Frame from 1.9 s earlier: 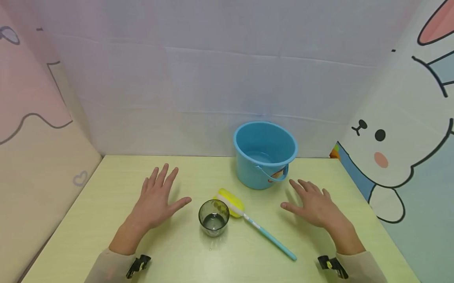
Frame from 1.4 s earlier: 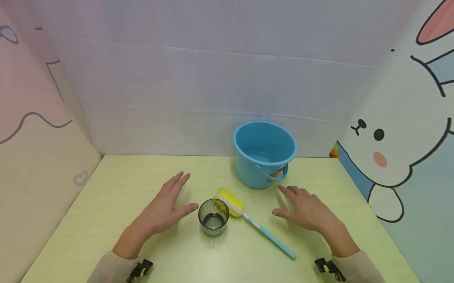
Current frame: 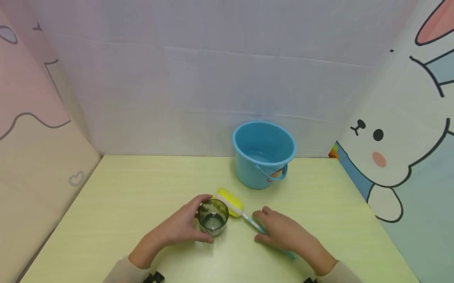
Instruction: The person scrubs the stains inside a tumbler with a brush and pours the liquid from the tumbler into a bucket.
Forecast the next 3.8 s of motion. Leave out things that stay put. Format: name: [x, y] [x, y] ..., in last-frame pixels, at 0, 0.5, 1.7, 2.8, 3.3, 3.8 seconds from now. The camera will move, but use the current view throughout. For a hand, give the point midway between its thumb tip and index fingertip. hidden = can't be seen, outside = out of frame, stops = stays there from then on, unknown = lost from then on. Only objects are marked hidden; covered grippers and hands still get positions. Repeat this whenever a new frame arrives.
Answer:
smoky glass tumbler: [213, 217] [213, 217] [217, 215] [221, 220] [224, 217] [224, 216]
yellow sponge brush with teal handle: [251, 222] [251, 219] [264, 192] [260, 190] [253, 189] [243, 189]
left hand: [212, 217] [212, 219] [215, 216] [219, 215] [222, 214] [222, 213]
right hand: [253, 229] [257, 229] [270, 200] [269, 189] [262, 186] [251, 186]

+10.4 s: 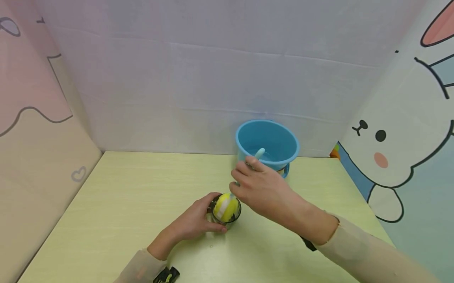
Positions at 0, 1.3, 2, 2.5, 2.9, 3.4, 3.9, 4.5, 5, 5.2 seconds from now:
yellow sponge brush with teal handle: [235, 193] [242, 191] [237, 191] [238, 187] [240, 186] [244, 187] [243, 190] [240, 187] [241, 183] [243, 183]
right hand: [242, 187] [252, 187] [248, 187] [247, 183] [250, 183] [256, 185] [254, 187] [249, 183] [251, 180] [252, 179]

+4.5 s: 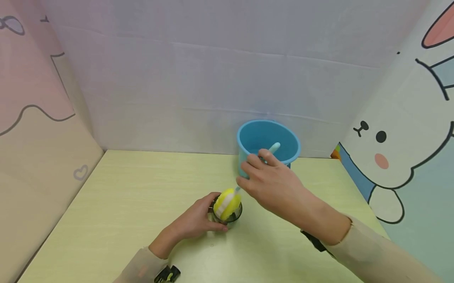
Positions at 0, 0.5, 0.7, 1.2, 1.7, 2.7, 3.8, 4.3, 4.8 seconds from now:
yellow sponge brush with teal handle: [240, 186] [242, 183] [244, 182] [250, 184] [253, 186] [245, 183] [259, 182] [257, 185] [248, 186]
right hand: [249, 183] [252, 179] [253, 179] [259, 181] [261, 183] [254, 181] [267, 181] [263, 183] [256, 183]

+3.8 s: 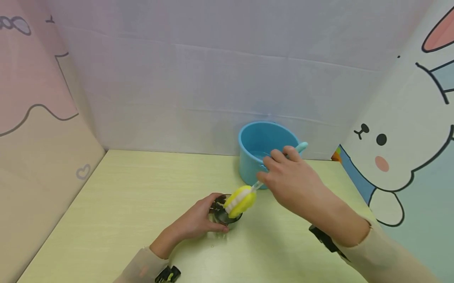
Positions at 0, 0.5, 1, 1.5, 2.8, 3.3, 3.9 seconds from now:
yellow sponge brush with teal handle: [260, 182] [258, 186] [249, 186] [248, 180] [263, 183] [253, 187] [247, 182]
right hand: [268, 181] [264, 184] [257, 184] [256, 179] [268, 182] [260, 184] [255, 180]

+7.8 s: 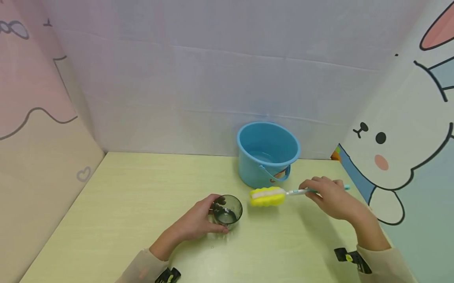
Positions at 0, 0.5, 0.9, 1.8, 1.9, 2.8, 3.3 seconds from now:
yellow sponge brush with teal handle: [297, 192] [296, 196] [295, 200] [295, 204] stops
right hand: [301, 195] [300, 198] [298, 201] [297, 206] [297, 206] [295, 206] [298, 192]

